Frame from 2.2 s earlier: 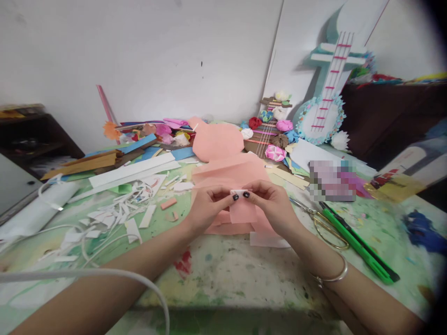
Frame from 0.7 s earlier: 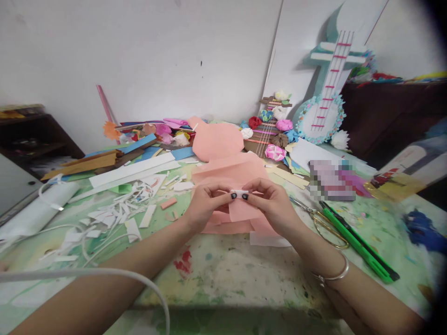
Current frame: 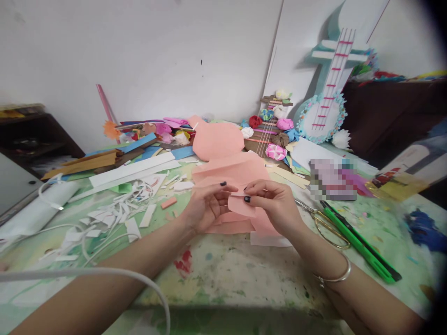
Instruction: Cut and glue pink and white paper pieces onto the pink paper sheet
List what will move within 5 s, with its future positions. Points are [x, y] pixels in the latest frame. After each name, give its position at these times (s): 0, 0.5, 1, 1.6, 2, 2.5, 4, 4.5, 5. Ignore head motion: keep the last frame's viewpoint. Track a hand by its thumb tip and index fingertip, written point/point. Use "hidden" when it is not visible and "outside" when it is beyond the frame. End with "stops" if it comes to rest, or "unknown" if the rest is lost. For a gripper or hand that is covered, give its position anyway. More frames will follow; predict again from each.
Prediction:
small pink paper rectangle: [242, 206] [241, 200] [241, 200] [241, 198] [241, 198] [239, 215] [234, 208] stops
small white foam piece: [237, 195] hidden hidden hidden hidden [236, 202] [225, 198] stops
blue hot glue gun: [427, 231] [427, 231] [427, 231] [427, 231] [427, 231] [427, 231] hidden hidden [398, 149]
left hand: [229, 187]/[235, 189] [237, 195]/[233, 190] [237, 198]/[239, 185] [236, 198]/[237, 190] [240, 199]/[240, 186] [237, 209]/[239, 198] [226, 203]/[224, 202] [223, 203]/[225, 202] [223, 205]/[223, 192]
right hand: [247, 200]/[250, 195] [250, 189]/[246, 184] [243, 196]/[239, 192] [248, 198]/[239, 190] [245, 196]/[238, 190] [241, 200]/[247, 208] unknown

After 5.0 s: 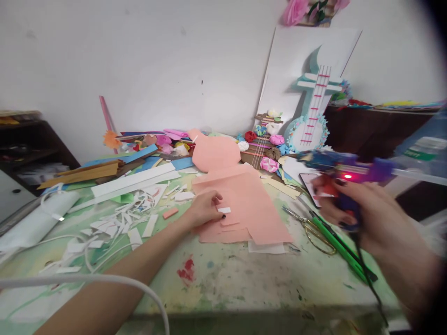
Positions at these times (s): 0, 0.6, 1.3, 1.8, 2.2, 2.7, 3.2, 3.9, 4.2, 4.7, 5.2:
small white foam piece: [224, 210] [224, 209] [224, 189] [228, 193] [227, 192] [223, 190] [224, 191] [225, 191] [227, 193] [228, 196] [229, 197]
blue hot glue gun: [353, 174] [249, 187] [260, 193] [264, 193] [263, 193] [262, 196] [263, 195] [260, 193] [258, 193] [261, 190] [261, 190]
left hand: [222, 215]/[222, 202] [220, 212]/[221, 208] [224, 193]/[228, 193] [228, 197]/[231, 197] [227, 197]/[231, 196] [225, 196]/[228, 191] [225, 196]/[228, 193] [226, 197]/[231, 193] [227, 199]/[233, 196] [228, 202]/[233, 201] [229, 203]/[233, 203]
right hand: [333, 181]/[315, 188] [246, 196]/[244, 198] [255, 202]/[254, 208] [258, 202]/[258, 210] [257, 202]/[259, 212] [256, 206]/[255, 211] [255, 206]/[253, 209] [260, 202]/[262, 214] [259, 202]/[262, 215] [262, 199]/[262, 212] [263, 199]/[263, 214]

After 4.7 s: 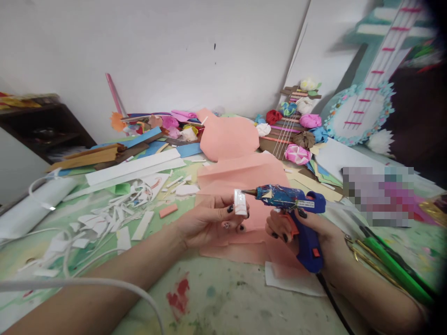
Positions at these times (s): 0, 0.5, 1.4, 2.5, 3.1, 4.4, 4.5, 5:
left hand: [239, 214]/[246, 210] [240, 215]/[247, 213] [239, 208]/[245, 203] [240, 212]/[247, 197] [240, 218]/[246, 218] [240, 217]/[247, 208] [240, 216]/[245, 206] [242, 218]/[248, 210]
right hand: [295, 212]/[292, 231] [294, 211]/[295, 235] [291, 219]/[290, 238] [294, 217]/[292, 236] [293, 215]/[294, 234] [293, 220]/[293, 236] [296, 222]/[294, 238] [294, 217]/[296, 235]

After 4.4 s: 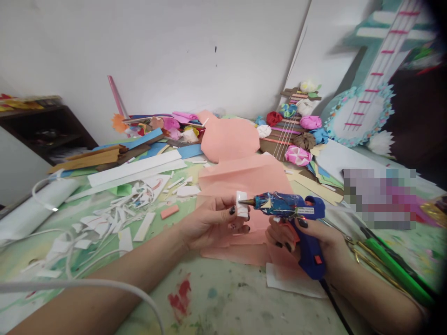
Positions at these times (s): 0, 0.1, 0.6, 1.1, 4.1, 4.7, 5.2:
small white foam piece: [242, 204] [240, 202] [243, 206] [241, 202] [232, 195] [239, 204] [250, 200]
blue hot glue gun: [294, 207] [294, 207] [295, 204] [294, 208] outside outside outside
left hand: [242, 219]/[249, 210] [241, 217]/[246, 207] [244, 219]/[250, 212] [242, 220]/[246, 210] [229, 200]/[228, 182] [233, 210]/[240, 196] [239, 214]/[249, 198]
right hand: [294, 221]/[294, 238] [297, 223]/[296, 239] [295, 218]/[298, 237] [297, 223]/[296, 240] outside [240, 209]/[249, 217] [249, 211]/[253, 221]

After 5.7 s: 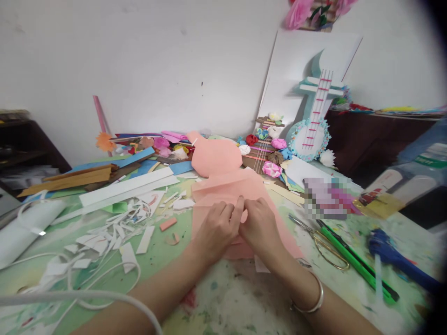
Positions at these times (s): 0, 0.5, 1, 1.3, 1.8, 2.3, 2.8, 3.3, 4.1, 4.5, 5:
small pink paper rectangle: [237, 229] [240, 228] [243, 227] [249, 235] stops
small white foam piece: [247, 201] [255, 197] [247, 203] [243, 213] [238, 230] [235, 231] [234, 231] [233, 231] [233, 232] [233, 231] [237, 231]
left hand: [236, 218]/[242, 200] [223, 233]/[226, 239] [263, 254]/[260, 246] [290, 300]/[271, 254] outside/[274, 269] [281, 300]/[278, 276] [286, 302]/[278, 277] [292, 311]/[280, 278] [291, 311]/[278, 279] [293, 315]/[280, 281] [284, 301]/[278, 270]
right hand: [244, 214]/[241, 214] [254, 201]/[259, 198] [248, 207]/[249, 201] [246, 221]/[246, 213] [242, 237]/[244, 232] [240, 239]/[240, 234] [238, 239]/[238, 233] [238, 239]/[238, 233] [237, 239]/[237, 234] [241, 238]/[236, 237] [257, 221]/[249, 215]

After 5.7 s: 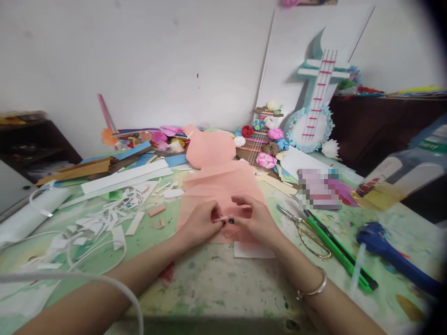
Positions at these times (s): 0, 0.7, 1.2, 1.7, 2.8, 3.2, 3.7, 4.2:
small pink paper rectangle: [233, 228] [227, 224] [224, 223] [228, 225] [230, 233] [232, 234] [229, 231] [233, 230]
left hand: [223, 219]/[220, 219] [221, 217]/[226, 215] [217, 215]/[223, 213] [225, 216]/[225, 216] [226, 216]/[224, 217] [226, 222]/[230, 210] stops
right hand: [232, 217]/[231, 200] [224, 226]/[224, 219] [252, 209]/[249, 218] [230, 224]/[227, 215] [232, 216]/[235, 215] [234, 218]/[233, 214] [237, 217]/[234, 213] [240, 217]/[234, 212]

